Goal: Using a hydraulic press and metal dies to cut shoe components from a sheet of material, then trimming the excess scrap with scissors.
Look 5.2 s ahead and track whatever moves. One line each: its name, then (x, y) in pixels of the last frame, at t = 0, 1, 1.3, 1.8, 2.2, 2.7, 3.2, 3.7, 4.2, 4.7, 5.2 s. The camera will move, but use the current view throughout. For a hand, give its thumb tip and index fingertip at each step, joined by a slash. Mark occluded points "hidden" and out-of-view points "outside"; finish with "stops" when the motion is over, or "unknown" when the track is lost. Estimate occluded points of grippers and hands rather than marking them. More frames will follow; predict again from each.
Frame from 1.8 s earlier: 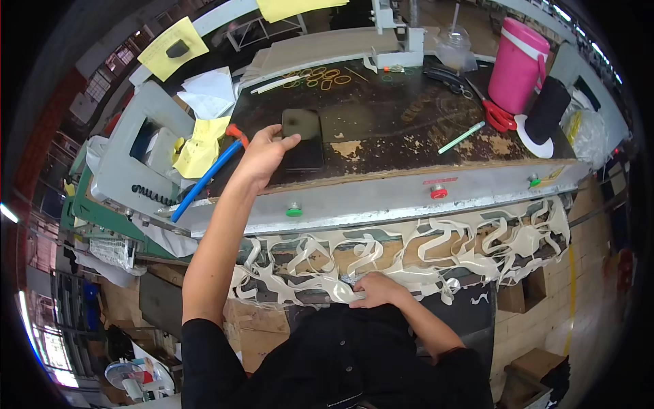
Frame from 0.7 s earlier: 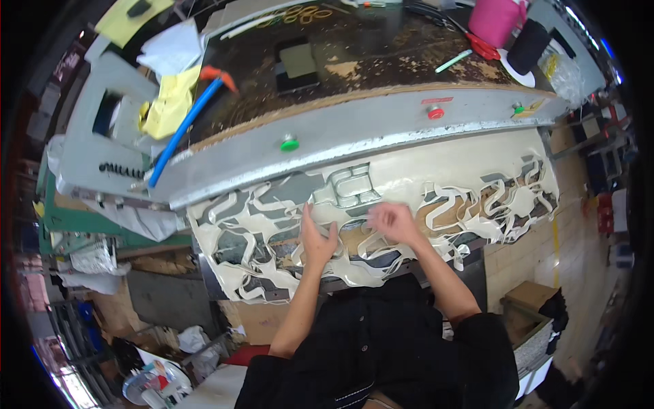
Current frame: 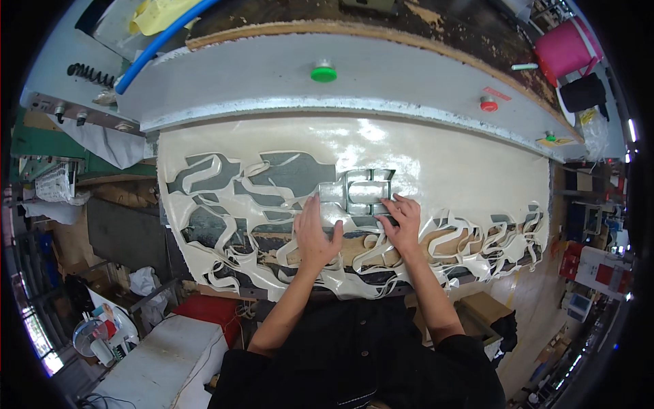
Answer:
green metal cutting die: (360, 194) (367, 204) (364, 175) hidden hidden hidden (358, 151) (352, 154) (381, 148) (384, 168) (383, 165)
cream sheet with cut-outs: (353, 210) (353, 210) (353, 210) (376, 172) (383, 169) (385, 168) (374, 199) stops
sliding cutting board: (353, 245) (353, 245) (353, 245) (378, 173) (378, 168) (382, 167) (380, 229) stops
left hand: (340, 221)/(316, 195) (342, 233)/(320, 207) (329, 203)/(309, 182) (315, 97)/(300, 111) (332, 217)/(323, 201) (327, 210)/(319, 196) (375, 186)/(373, 171) (355, 144)/(347, 136) (360, 155)/(347, 149) (344, 191)/(341, 181) (349, 195)/(346, 184)
right hand: (379, 216)/(383, 198) (386, 229)/(388, 212) (392, 219)/(405, 198) (365, 232)/(370, 208) (373, 221)/(378, 200) (376, 211)/(382, 196) (401, 167)/(402, 163) (396, 182)/(402, 170) (397, 168)/(403, 144) (396, 179)/(403, 156) (408, 180)/(412, 159)

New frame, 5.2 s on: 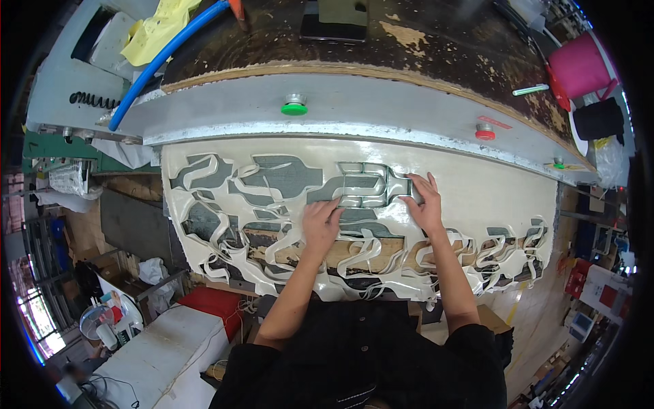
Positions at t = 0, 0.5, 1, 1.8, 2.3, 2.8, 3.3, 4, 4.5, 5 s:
green metal cutting die: (372, 185) (374, 186) (377, 185) (378, 175) (378, 175) (379, 172) (373, 173) hidden hidden hidden
cream sheet with cut-outs: (358, 218) (358, 218) (358, 218) (371, 203) (377, 206) (369, 211) (369, 211) (379, 201) (381, 196) (383, 182)
sliding cutting board: (358, 253) (358, 253) (358, 253) (372, 223) (380, 215) (371, 242) (371, 242) (385, 213) (385, 211) (390, 198)
left hand: (341, 209)/(338, 198) (348, 209)/(342, 196) (348, 210)/(344, 198) (302, 136)/(286, 131) (302, 140)/(287, 142) (344, 193)/(339, 181) (337, 199)/(332, 188) (279, 125)/(260, 136) (343, 246)/(335, 227) (345, 234)/(339, 217)
right hand: (403, 197)/(408, 176) (408, 198)/(413, 178) (408, 197)/(413, 178) (378, 258)/(382, 241) (372, 255)/(375, 241) (403, 189)/(411, 171) (396, 188)/(406, 166) (368, 258)/(370, 243) (367, 250)/(368, 232) (367, 229)/(367, 216)

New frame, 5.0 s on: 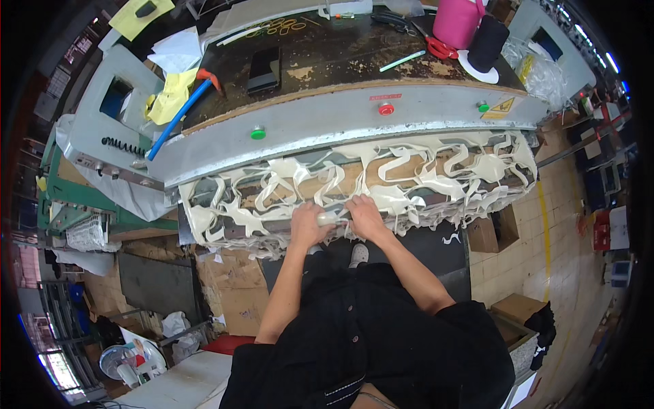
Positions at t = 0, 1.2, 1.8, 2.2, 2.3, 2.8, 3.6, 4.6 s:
green metal cutting die: hidden (295, 134) (382, 175) (383, 175) (385, 174) (384, 182) (390, 176) (414, 170)
cream sheet with cut-outs: (360, 186) (362, 217) stops
sliding cutting board: (358, 184) (373, 240) stops
left hand: (331, 226)/(322, 212) (300, 177)/(281, 158) (358, 191)/(358, 200) (354, 207)/(340, 201) (359, 210)/(343, 199) (366, 213)/(350, 197) (360, 209)/(347, 197) (407, 178)/(411, 179)
right hand: (350, 219)/(346, 207) (358, 201)/(367, 181) (404, 195)/(402, 182) (394, 204)/(392, 191) (394, 204)/(393, 192) (402, 205)/(398, 192) (367, 205)/(362, 195) (413, 186)/(415, 179)

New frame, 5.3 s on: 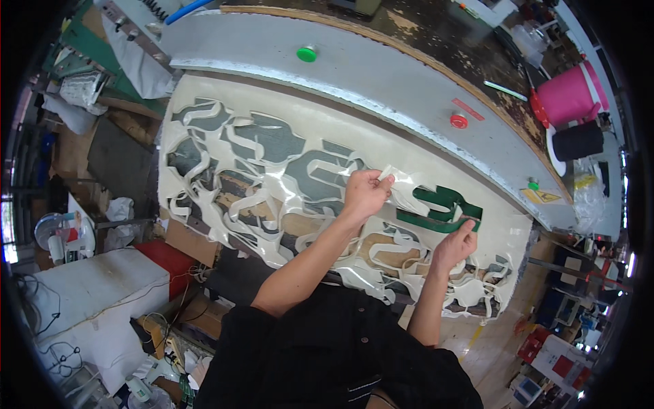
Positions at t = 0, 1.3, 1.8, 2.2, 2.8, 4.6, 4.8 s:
green metal cutting die: (441, 210) (408, 195) (403, 195) (400, 192) (405, 193) (389, 213) (390, 213)
left hand: (395, 178)/(395, 183) (357, 169)/(353, 164) (356, 168)/(349, 166) (348, 171)/(345, 169) (302, 171)/(301, 162) (357, 219)/(354, 198) (355, 221)/(353, 199)
right hand: (473, 223)/(459, 224) (392, 212)/(406, 198) (397, 216)/(418, 206) (395, 213)/(416, 204) (405, 215)/(418, 204) (397, 241)/(403, 226) (398, 242)/(403, 227)

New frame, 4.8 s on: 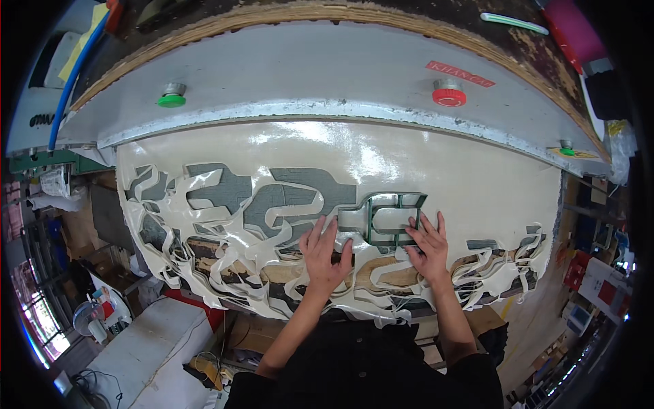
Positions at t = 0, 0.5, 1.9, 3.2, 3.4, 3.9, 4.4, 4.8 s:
green metal cutting die: (386, 219) (392, 228) hidden (417, 216) (502, 292) (429, 225) (425, 213) (425, 213)
cream sheet with cut-outs: (337, 220) (337, 220) (380, 186) (364, 218) stops
sliding cutting board: (353, 272) (353, 272) (388, 203) (367, 269) stops
left hand: (348, 241)/(336, 221) (346, 244)/(334, 223) outside (395, 221)/(394, 205) (408, 219)/(403, 197) (393, 185)/(392, 188) (379, 219)/(374, 203) (379, 220)/(375, 207)
right hand: (405, 245)/(406, 228) (405, 249)/(406, 231) (372, 234)/(387, 213) (414, 203)/(414, 199) (416, 204)/(418, 197) (422, 216)/(431, 206) (429, 206)/(444, 183) (438, 207)/(446, 183)

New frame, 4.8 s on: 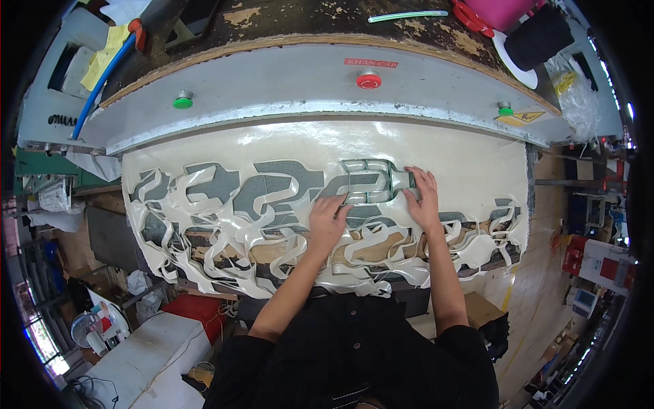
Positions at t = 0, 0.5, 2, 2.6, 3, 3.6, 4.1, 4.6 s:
green metal cutting die: (375, 181) (371, 181) (379, 154) (379, 154) (379, 154) (379, 154) (379, 154) (372, 170)
cream sheet with cut-outs: (327, 208) (327, 208) (344, 196) (352, 183) (352, 183) (350, 174) (343, 192) (332, 205)
sliding cutting board: (335, 249) (335, 249) (343, 210) (352, 183) (352, 183) (349, 178) (341, 211) (332, 245)
left hand: (350, 206)/(345, 195) (349, 207)/(344, 196) (194, 114)/(189, 128) outside outside outside (294, 328)/(307, 312) (385, 201)/(385, 184)
right hand: (405, 192)/(408, 168) (406, 191)/(408, 168) (357, 253)/(360, 234) (348, 233)/(356, 214) (350, 224)/(358, 203) (350, 226)/(358, 206) (356, 261)/(362, 239) (398, 189)/(412, 157)

